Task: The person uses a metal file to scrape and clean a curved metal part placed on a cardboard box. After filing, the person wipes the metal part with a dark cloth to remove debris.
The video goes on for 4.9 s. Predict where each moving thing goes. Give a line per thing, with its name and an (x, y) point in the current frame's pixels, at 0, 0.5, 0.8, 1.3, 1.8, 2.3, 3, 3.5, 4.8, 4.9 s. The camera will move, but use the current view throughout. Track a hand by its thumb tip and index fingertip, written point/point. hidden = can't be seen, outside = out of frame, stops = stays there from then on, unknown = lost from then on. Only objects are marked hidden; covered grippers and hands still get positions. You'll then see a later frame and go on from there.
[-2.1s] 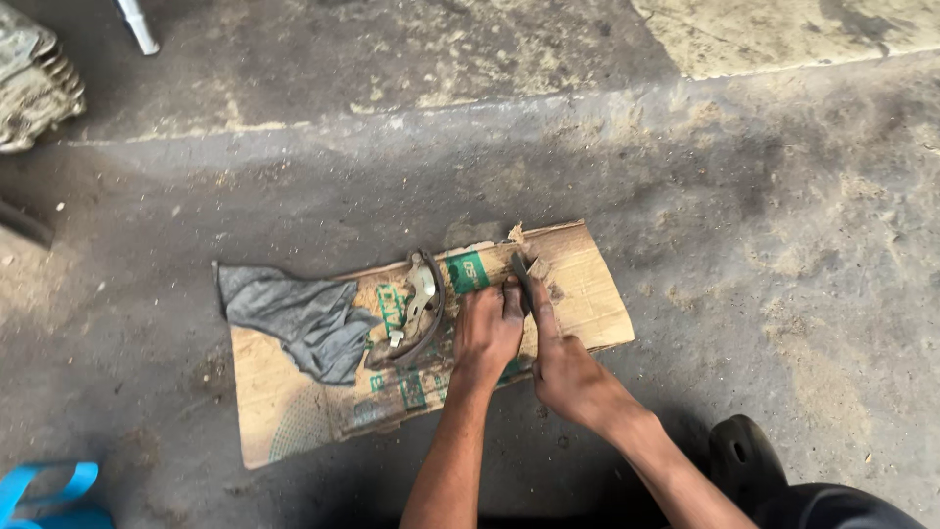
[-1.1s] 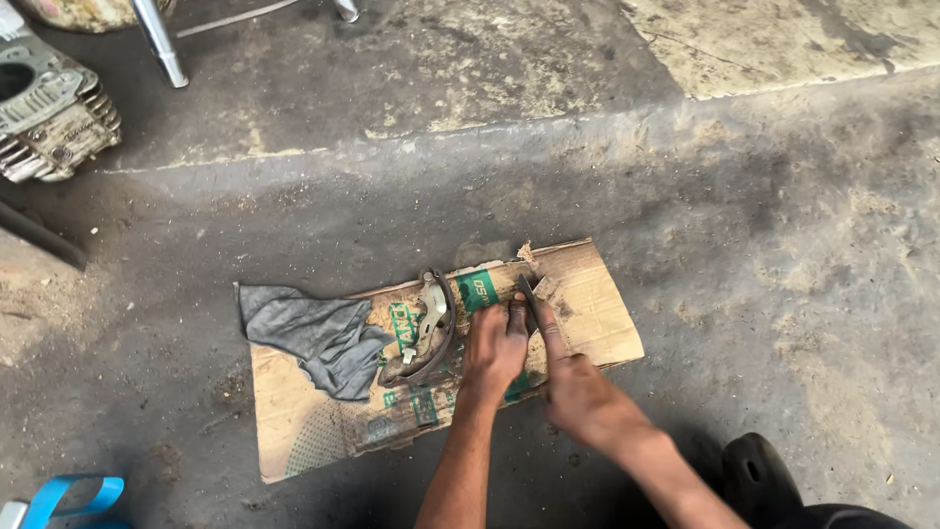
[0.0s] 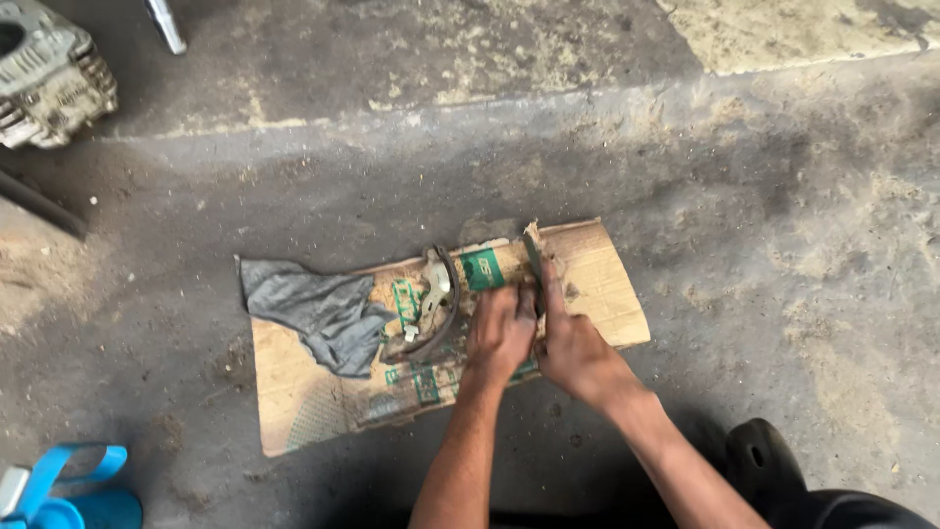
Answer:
flat metal file: (536, 267) (545, 287) (547, 274) (543, 263) (559, 275) (545, 262) (591, 289) (559, 288) (555, 272) (568, 296)
left hand: (524, 290)/(529, 301) (527, 291)/(528, 302) (532, 294)/(530, 317) (526, 284)/(527, 299) (533, 289)/(524, 305) (529, 285)/(525, 313) (525, 283)/(528, 314) (528, 285)/(532, 304) (545, 301)/(538, 291) (541, 290)/(531, 296)
right hand: (554, 341)/(562, 264) (565, 366)/(569, 279) (563, 351)/(572, 268) (556, 335)/(566, 256) (571, 351)/(579, 265) (556, 318)/(557, 243) (627, 323)/(621, 320) (602, 334)/(595, 298) (590, 319)/(589, 289) (601, 349)/(600, 344)

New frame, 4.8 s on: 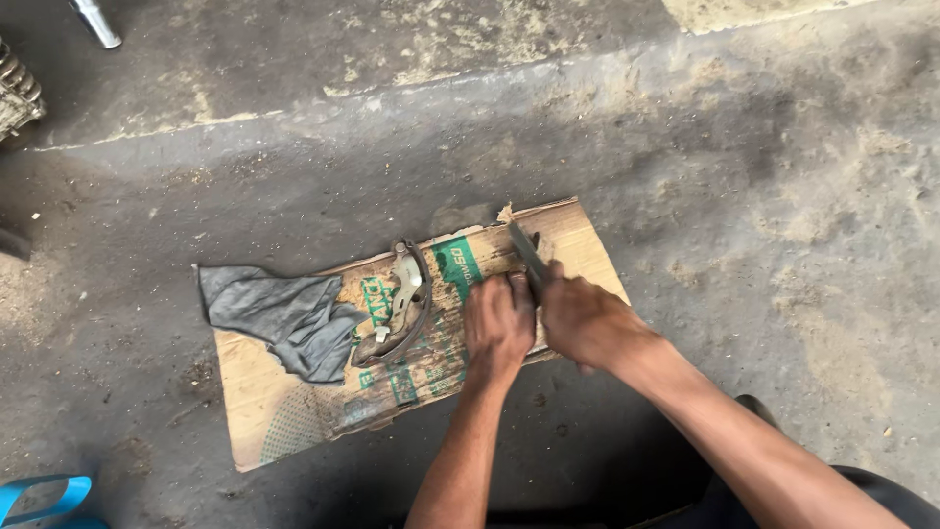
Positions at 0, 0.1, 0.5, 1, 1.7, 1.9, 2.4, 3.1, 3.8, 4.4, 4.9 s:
flat metal file: (530, 257) (546, 281) (549, 288) (532, 261) (524, 263) (537, 277) (524, 257) (521, 256) (511, 259) (533, 262) (529, 264)
left hand: (523, 287)/(516, 277) (519, 276)/(510, 283) (517, 281)/(509, 293) (512, 280)/(513, 297) (497, 264)/(510, 294) (503, 267)/(514, 294) (509, 271)/(515, 297) (512, 286)/(507, 295) (505, 275)/(504, 291) stops
right hand: (569, 305)/(568, 272) (582, 336)/(582, 329) (588, 365)/(581, 315) (547, 307)/(555, 280) (570, 305)/(559, 277) (593, 332)/(565, 300) (557, 310)/(560, 278) (570, 306)/(553, 267) (571, 317)/(546, 269) (561, 330)/(568, 294) (567, 332)/(562, 284)

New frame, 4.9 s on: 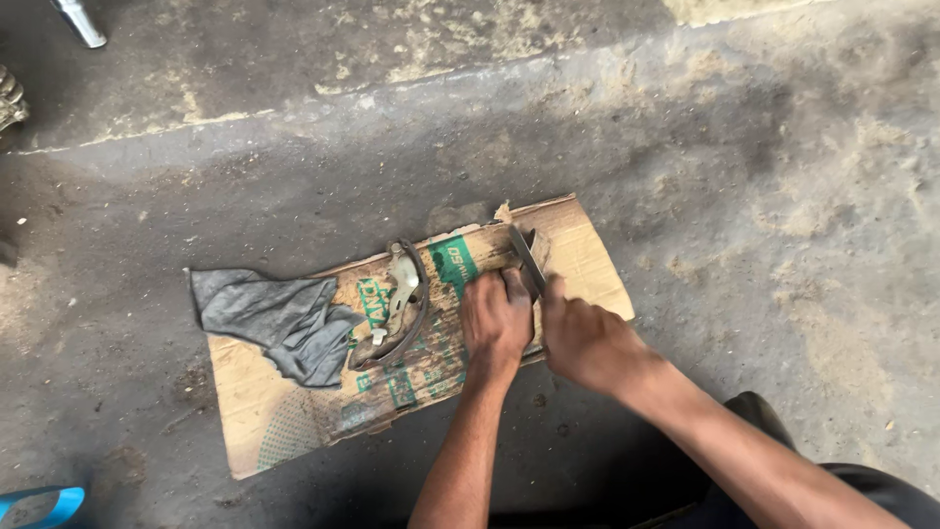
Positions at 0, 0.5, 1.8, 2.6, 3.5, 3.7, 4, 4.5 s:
flat metal file: (529, 262) (533, 260) (521, 260) (537, 260) (516, 276) (515, 269) (515, 252) (515, 266)
left hand: (511, 271)/(510, 290) (514, 273)/(507, 288) (512, 264)/(512, 285) (506, 264)/(509, 290) (483, 258)/(479, 278) (489, 264)/(502, 296) (501, 263)/(519, 301) (492, 266)/(509, 288)
right hand: (567, 329)/(562, 281) (565, 319)/(566, 291) (569, 328)/(550, 278) (585, 310)/(565, 269) (559, 324)/(558, 278) (584, 315)/(559, 280) (566, 298)/(563, 251) (545, 293)/(561, 261)

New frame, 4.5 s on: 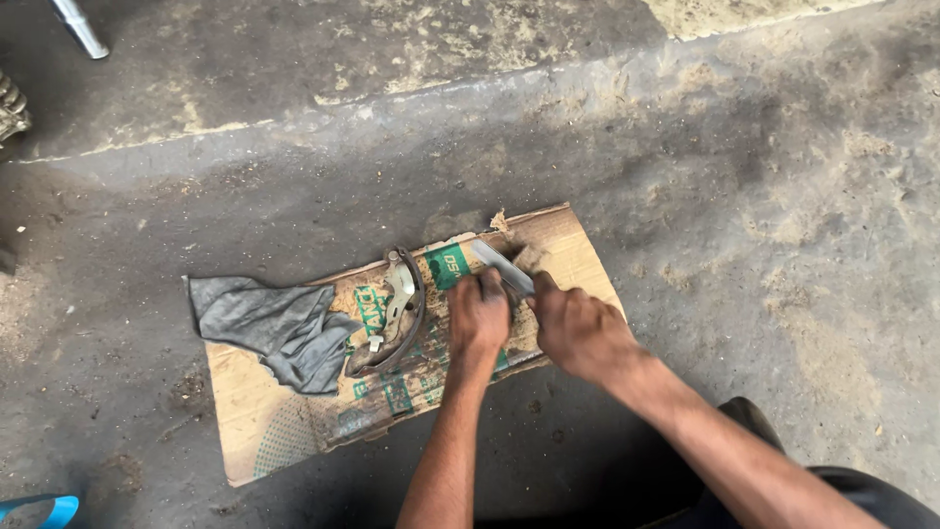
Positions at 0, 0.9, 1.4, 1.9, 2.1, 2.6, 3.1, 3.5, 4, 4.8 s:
flat metal file: (507, 270) (522, 243) (525, 243) (520, 244) (543, 219) (531, 233) (525, 243) (539, 231) (537, 220) (530, 240)
left hand: (484, 270)/(502, 292) (502, 267)/(505, 294) (497, 269)/(502, 301) (494, 264)/(501, 296) (496, 262)/(503, 292) (493, 266)/(507, 301) (498, 262)/(505, 294) (502, 269)/(513, 299) (494, 267)/(509, 299) (507, 270)/(515, 298)
right hand: (537, 296)/(551, 265) (545, 266)/(567, 264) (552, 281)/(560, 269) (538, 262)/(543, 291) (558, 235)/(560, 276) (547, 255)/(553, 283) (540, 263)/(549, 282) (552, 251)/(556, 277) (550, 243)/(549, 263) (546, 265)/(552, 290)

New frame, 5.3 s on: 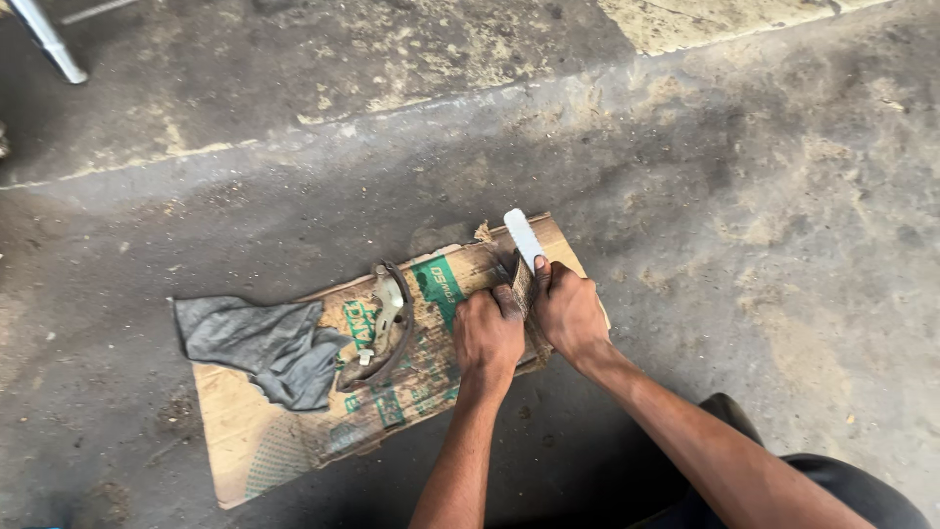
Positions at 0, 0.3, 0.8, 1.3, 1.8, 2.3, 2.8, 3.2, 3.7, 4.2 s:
flat metal file: (526, 242) (532, 243) (523, 243) (505, 260) (503, 264) (521, 247) (526, 238) (502, 264) (521, 249) (573, 212)
left hand: (503, 284)/(502, 312) (506, 284)/(501, 311) (488, 282)/(504, 304) (488, 278)/(497, 302) (499, 283)/(503, 311) (488, 279)/(498, 311) (489, 281)/(507, 313) (489, 282)/(499, 311) (496, 281)/(504, 309) (483, 283)/(486, 303)
right hand: (540, 257)/(546, 288) (544, 256)/(551, 289) (539, 266)/(538, 288) (526, 279)/(534, 304) (526, 285)/(535, 312) (536, 273)/(541, 299) (541, 257)/(545, 291) (521, 285)/(531, 311) (534, 264)/(541, 295) (579, 232)/(576, 258)

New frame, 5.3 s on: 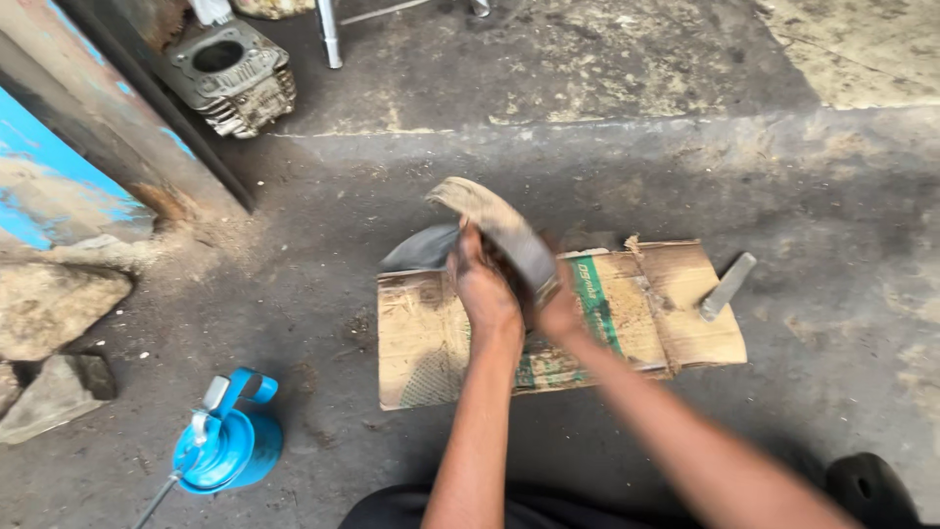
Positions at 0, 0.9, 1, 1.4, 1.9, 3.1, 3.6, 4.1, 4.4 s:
curved metal brake shoe: (499, 229) (605, 315) (590, 311) (591, 310) (555, 284) (599, 274) (612, 302) (612, 316) (604, 304)
dark grey cloth: (429, 248) (625, 292) (610, 309) (614, 314) (619, 315) (621, 342) (650, 318) (663, 314) (660, 314)
left hand: (463, 224)/(475, 221) (628, 327)/(624, 316) (615, 324)/(606, 319) (608, 329)/(599, 330) (553, 275)/(576, 288) (585, 264)/(610, 271) (602, 275)/(612, 287) (589, 303)/(600, 305) (582, 286)/(583, 315)
right hand: (522, 279)/(540, 248) (633, 307)/(626, 264) (619, 321)/(623, 284) (617, 297)/(605, 275) (600, 375)/(609, 305) (631, 295)/(627, 269) (652, 262)/(648, 240) (661, 289)/(655, 273) (659, 290)/(650, 270)

